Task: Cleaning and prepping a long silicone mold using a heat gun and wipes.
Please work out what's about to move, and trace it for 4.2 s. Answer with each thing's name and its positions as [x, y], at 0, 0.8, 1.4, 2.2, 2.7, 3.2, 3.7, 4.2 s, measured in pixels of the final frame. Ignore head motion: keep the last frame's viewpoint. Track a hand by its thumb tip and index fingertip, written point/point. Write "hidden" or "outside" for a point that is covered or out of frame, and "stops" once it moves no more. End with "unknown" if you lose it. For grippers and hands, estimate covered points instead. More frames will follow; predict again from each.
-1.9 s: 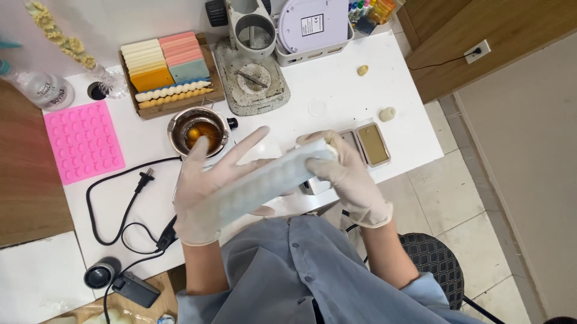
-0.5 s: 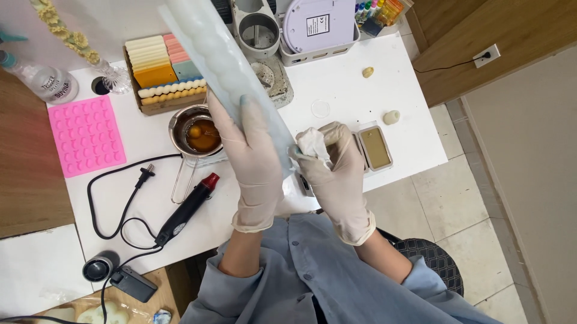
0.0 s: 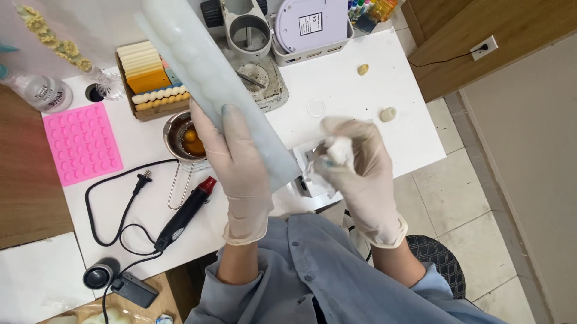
long translucent silicone mold: [221, 93] [292, 116] [263, 112] [285, 140] [298, 148] [290, 149] [293, 157] [290, 164]
white wipe: [337, 153] [331, 129] [314, 174] [318, 150] [331, 131] [314, 144] [325, 145] [338, 102]
left hand: [229, 112]/[200, 84] [297, 134]/[278, 105] [267, 132]/[249, 101] [283, 122]/[268, 105] [304, 131]/[303, 118] [289, 123]/[279, 98] [297, 134]/[290, 105] [298, 143]/[292, 110]
right hand: [324, 162]/[343, 126] [313, 133]/[331, 126] [302, 175]/[314, 167] [305, 152]/[305, 130] [323, 136]/[332, 129] [311, 146]/[311, 129] [315, 146]/[320, 134] [328, 106]/[335, 89]

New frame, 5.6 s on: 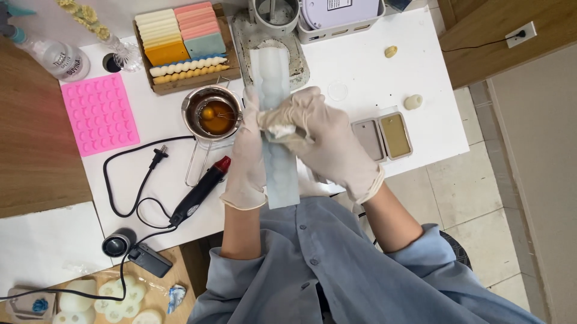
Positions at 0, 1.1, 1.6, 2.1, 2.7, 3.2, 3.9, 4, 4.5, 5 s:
long translucent silicone mold: [276, 129] [271, 124] [268, 111] [249, 119] [286, 120] [334, 83] [315, 129] [294, 154] [288, 176] [275, 137]
white wipe: [280, 130] [308, 166] [299, 174] [338, 159] [329, 164] [353, 160] [349, 144] [346, 141] [333, 134] [331, 136]
left hand: [249, 95]/[286, 102] [233, 82]/[271, 85] [231, 84]/[257, 77] [202, 91]/[243, 65] [255, 94]/[288, 77] [326, 154]/[312, 126] [294, 153]/[273, 140] [267, 160]/[248, 153] [274, 179]/[259, 173] [280, 130]/[267, 124]
right hand: [276, 141]/[272, 124] [304, 174]/[293, 156] [289, 178]/[286, 156] [338, 167]/[328, 152] [325, 165]/[316, 154] [344, 159]/[341, 151] [353, 135]/[344, 125] [349, 134]/[336, 125] [340, 138]/[324, 109] [338, 138]/[329, 111]

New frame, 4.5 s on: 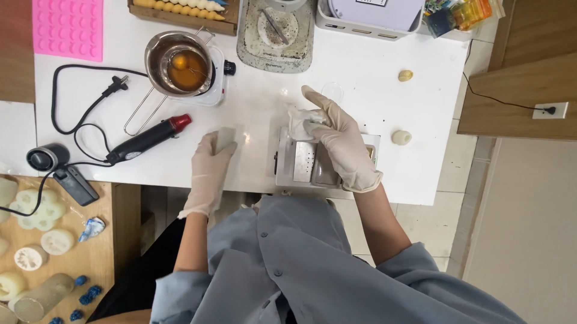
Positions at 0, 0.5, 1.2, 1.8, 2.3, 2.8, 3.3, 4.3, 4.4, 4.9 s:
long translucent silicone mold: [223, 148] [235, 99] [174, 62] stops
white wipe: [305, 123] [302, 125] [266, 115] [276, 127] [273, 111] [284, 128] [268, 114] [279, 125] [288, 138] [260, 151]
left hand: [234, 145]/[224, 132] [266, 96]/[257, 85] [250, 104]/[247, 104] [256, 141]/[257, 103] [286, 130]/[269, 86] [256, 117]/[263, 111] [229, 85]/[229, 64] [221, 154]/[212, 60] [232, 144]/[211, 47] [249, 150]/[256, 154]
right hand: [309, 131]/[307, 92] [306, 130]/[311, 97] [281, 114]/[287, 89] [298, 108]/[301, 88] [292, 105]/[305, 77] [322, 113]/[321, 79] [316, 103]/[321, 78] [316, 96]/[318, 78] [297, 112]/[294, 94] [341, 70]/[338, 67]

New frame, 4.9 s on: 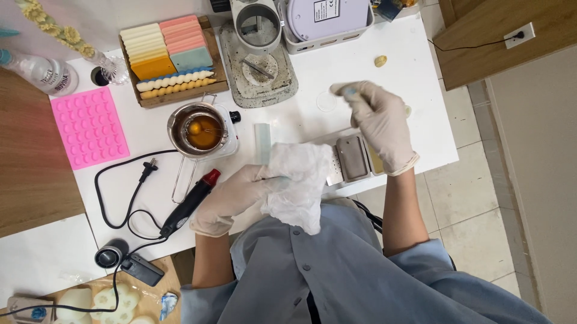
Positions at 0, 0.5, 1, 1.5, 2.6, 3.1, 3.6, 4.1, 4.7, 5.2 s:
white wipe: [298, 184] [265, 166] [262, 164] [273, 173] [270, 167] [270, 170] [273, 170] [270, 171] [263, 153] [264, 149]
left hand: [289, 187]/[294, 188] [244, 160]/[255, 158] [238, 165]/[249, 158] [235, 179]/[247, 171] [239, 176]/[253, 164] [238, 176]/[245, 164] [240, 172]/[242, 164] [224, 161]/[244, 168] [260, 187]/[247, 150] [269, 177]/[243, 138]
right hand: [344, 94]/[338, 92] [294, 160]/[281, 151] [287, 155]/[279, 146] [304, 153]/[302, 156] [300, 147]/[291, 144] [297, 144]/[286, 138] [299, 152]/[303, 153] [305, 144]/[300, 156] [304, 123]/[296, 103] [271, 155]/[264, 157]

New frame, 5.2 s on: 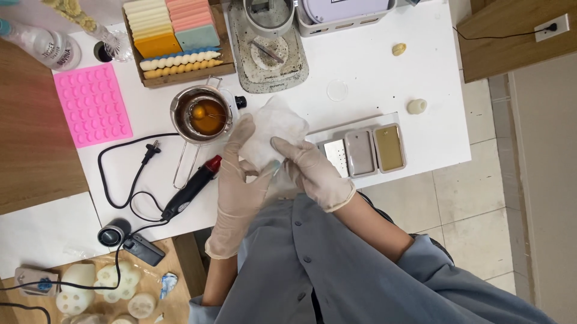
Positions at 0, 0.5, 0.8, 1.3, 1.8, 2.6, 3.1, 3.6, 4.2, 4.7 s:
white wipe: [273, 135] [257, 148] [258, 164] [244, 121] [238, 187] [233, 183] [246, 170] [252, 190] [265, 181] [266, 168]
left hand: [277, 166]/[252, 124] [266, 185]/[228, 138] [266, 197]/[233, 144] [197, 189]/[210, 164] [218, 186]/[221, 165] [233, 193]/[231, 169] [224, 180]/[230, 162] [211, 192]/[242, 169] [254, 180]/[264, 161] [275, 178]/[268, 154]
right hand: [280, 142]/[273, 144] [313, 110]/[301, 119] [292, 137]/[266, 141] [269, 142]/[260, 133] [259, 204]/[235, 202] [235, 181]/[237, 169] [259, 158]/[251, 142] [275, 191]/[269, 185] [270, 201]/[262, 197] [277, 167]/[278, 162]

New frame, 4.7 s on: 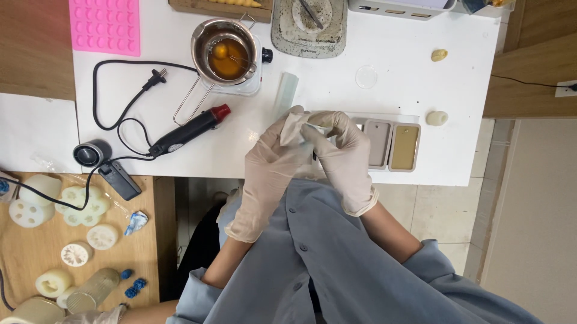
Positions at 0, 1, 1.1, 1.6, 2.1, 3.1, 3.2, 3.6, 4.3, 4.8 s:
white wipe: [294, 129] [304, 111] [315, 103] [314, 86] [299, 102] [283, 139] [284, 139] [294, 126] [294, 117] [306, 139]
left hand: [303, 141]/[300, 116] [286, 115]/[278, 91] [294, 115]/[276, 86] [312, 111]/[320, 90] [282, 111]/[276, 84] [260, 131]/[270, 115] [267, 135]/[276, 118] [291, 140]/[288, 118] [294, 134]/[287, 103] [298, 149]/[283, 108]
right hand: [305, 132]/[309, 126] [316, 112]/[317, 118] [329, 106]/[329, 112] [332, 112]/[361, 65] [307, 115]/[302, 91] [296, 152]/[279, 144] [294, 143]/[281, 130] [297, 133]/[297, 122] [297, 126]/[303, 103] [293, 138]/[297, 135]

